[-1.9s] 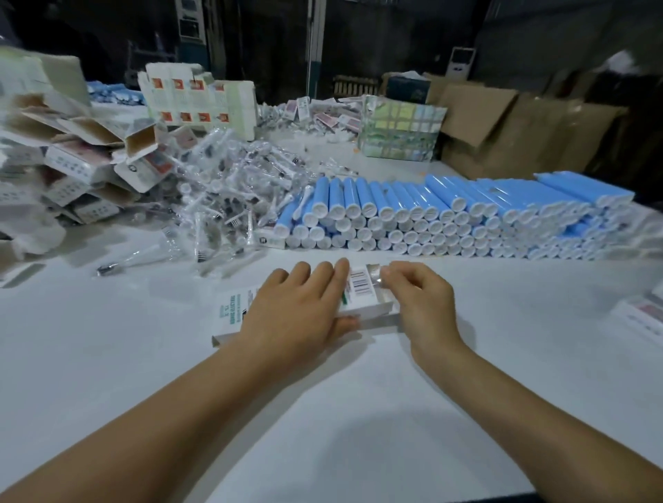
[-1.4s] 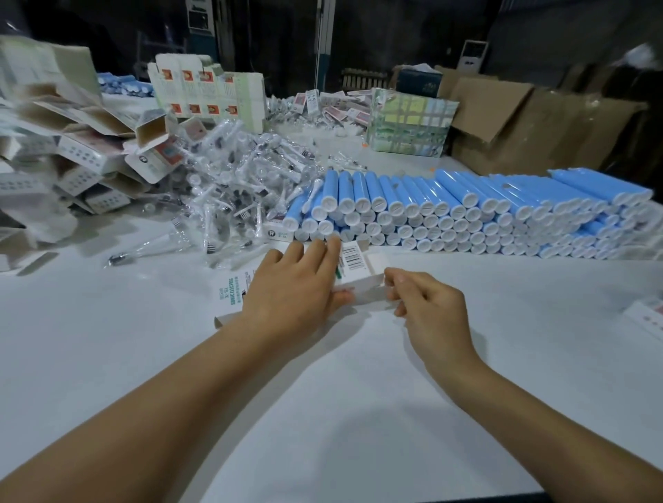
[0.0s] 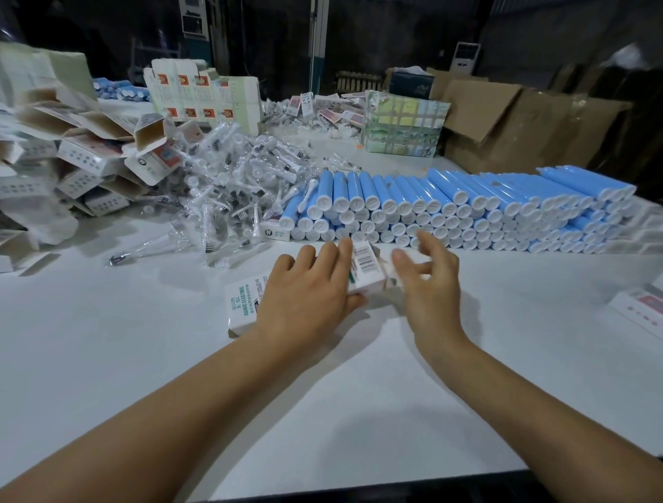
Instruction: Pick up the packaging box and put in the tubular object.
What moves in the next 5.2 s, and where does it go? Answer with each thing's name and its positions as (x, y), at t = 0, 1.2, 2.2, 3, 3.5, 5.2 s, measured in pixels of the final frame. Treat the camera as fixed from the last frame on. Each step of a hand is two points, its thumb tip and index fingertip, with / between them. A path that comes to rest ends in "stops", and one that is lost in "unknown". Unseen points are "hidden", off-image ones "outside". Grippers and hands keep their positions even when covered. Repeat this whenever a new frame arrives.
white printed packaging box: (308, 287) (316, 293) (308, 296) (298, 300) (279, 248) outside
left hand: (360, 291)/(331, 238) (373, 302)/(348, 245) (369, 307)/(348, 248) (346, 313)/(326, 247) (290, 183)/(307, 188) unknown
right hand: (395, 249)/(405, 231) (389, 273)/(376, 250) (375, 278)/(356, 267) (366, 283)/(346, 268) (352, 282)/(349, 256) outside

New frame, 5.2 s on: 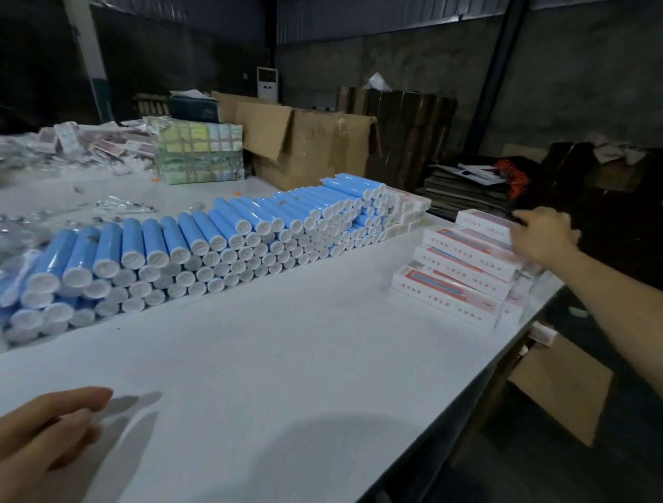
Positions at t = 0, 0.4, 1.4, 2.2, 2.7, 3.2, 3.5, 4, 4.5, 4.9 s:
white printed packaging box: (499, 230) (434, 236) hidden hidden hidden hidden hidden hidden hidden hidden
blue tubular toothbrush handle: hidden hidden hidden hidden hidden (227, 217) (230, 217) (206, 297) hidden hidden
right hand: (516, 220)/(516, 210) (194, 276)/(188, 280) unknown

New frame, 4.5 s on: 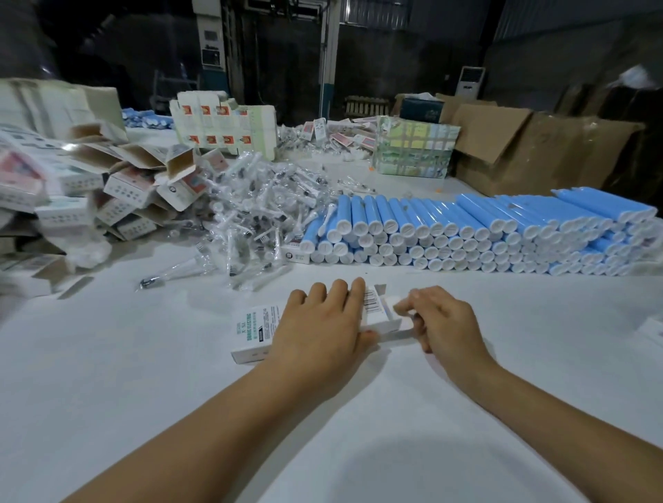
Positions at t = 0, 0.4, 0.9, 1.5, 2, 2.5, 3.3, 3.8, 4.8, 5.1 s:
white printed packaging box: (311, 324) (312, 329) (310, 330) (317, 321) (323, 315) (308, 305) (321, 319) (320, 320) (331, 318) (329, 317)
wrapped toothbrush head: (252, 274) (252, 274) (240, 277) (415, 284) hidden hidden hidden hidden hidden hidden
left hand: (377, 327)/(357, 271) (372, 335)/(357, 282) (369, 332)/(353, 303) (378, 327)/(361, 270) (384, 320)/(364, 262) (370, 301)/(345, 247) (383, 322)/(360, 268) (383, 324)/(362, 269) (382, 332)/(365, 274) (387, 319)/(360, 264)
right hand: (413, 291)/(398, 305) (319, 257)/(313, 263) (249, 275)/(230, 268) (434, 278)/(447, 273) (416, 270)/(395, 274) (399, 294)/(387, 292) (382, 297)/(385, 281) (383, 299)/(381, 304) (400, 289)/(371, 291) (400, 292)/(380, 277)

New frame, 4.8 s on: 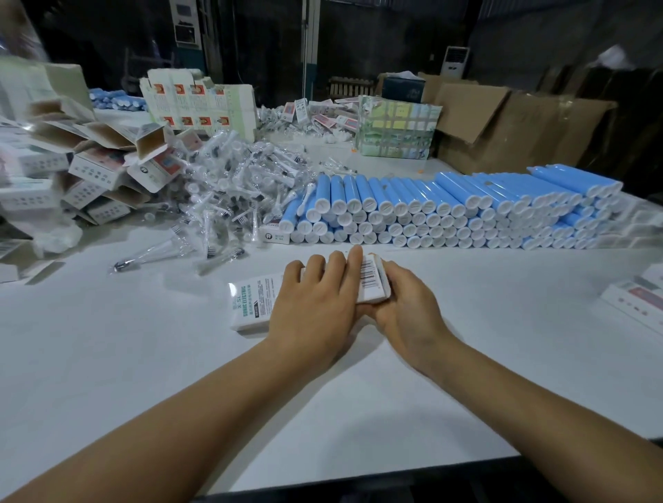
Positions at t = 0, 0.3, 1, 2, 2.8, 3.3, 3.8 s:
white printed packaging box: (309, 294) (306, 293) (304, 293) (292, 256) hidden hidden outside
left hand: (359, 305)/(341, 249) (362, 291)/(335, 239) (366, 293)/(341, 246) (295, 184)/(309, 188) unknown
right hand: (375, 263)/(347, 266) (375, 266)/(356, 252) (364, 269)/(376, 241) (365, 266)/(359, 247) unknown

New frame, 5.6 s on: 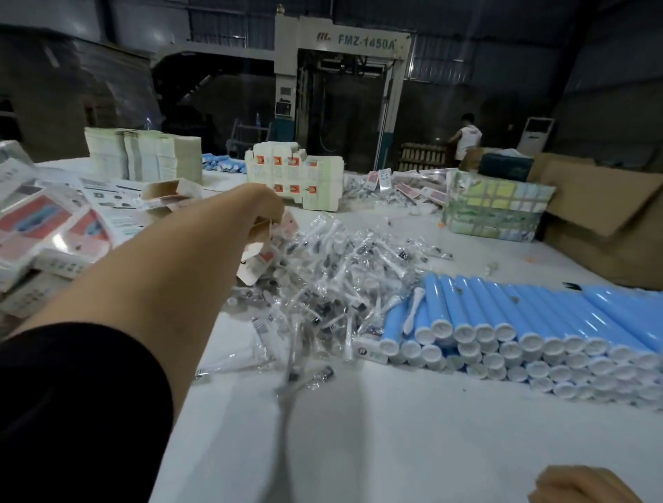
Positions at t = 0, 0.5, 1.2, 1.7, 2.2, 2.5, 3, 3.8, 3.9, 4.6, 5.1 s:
white printed packaging box: hidden (395, 263) outside outside (482, 455) (430, 449) (435, 459) (444, 477) (456, 483) outside outside
wrapped toothbrush head: (306, 383) (306, 383) (306, 383) (306, 383) (306, 383) (306, 383) (306, 383) (306, 383) (306, 383) (306, 383) (292, 385)

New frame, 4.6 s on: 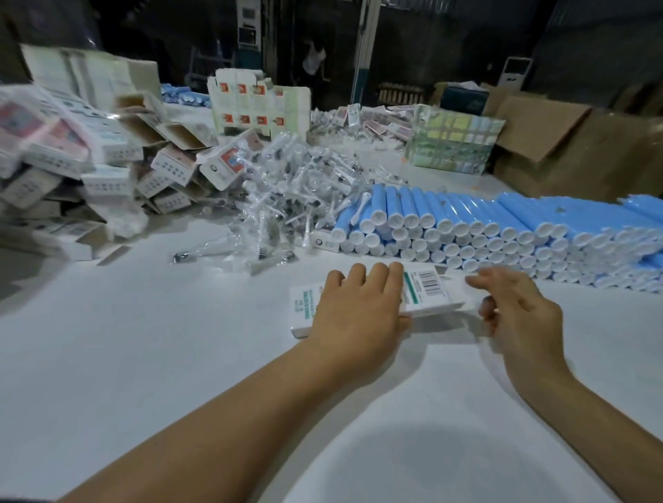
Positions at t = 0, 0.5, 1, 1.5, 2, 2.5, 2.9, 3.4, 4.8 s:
white printed packaging box: (373, 300) (354, 309) (368, 308) (366, 296) (354, 284) (364, 296) (364, 306) (370, 294) (381, 309)
wrapped toothbrush head: (271, 262) (262, 264) (368, 201) (440, 279) hidden hidden hidden hidden hidden
left hand: (413, 307)/(399, 252) (391, 319)/(392, 287) (394, 316)/(392, 266) (405, 311)/(389, 256) (395, 289)/(375, 238) (404, 309)/(389, 252) (398, 325)/(385, 271) (417, 300)/(393, 243) (417, 329)/(398, 271)
right hand: (488, 273)/(471, 277) (259, 263)/(241, 259) (374, 176)/(376, 167) (455, 267)/(463, 267) (459, 276)/(450, 272) (432, 285)/(456, 251) (435, 289)/(426, 284) (472, 259)/(436, 265) (463, 287)/(446, 261)

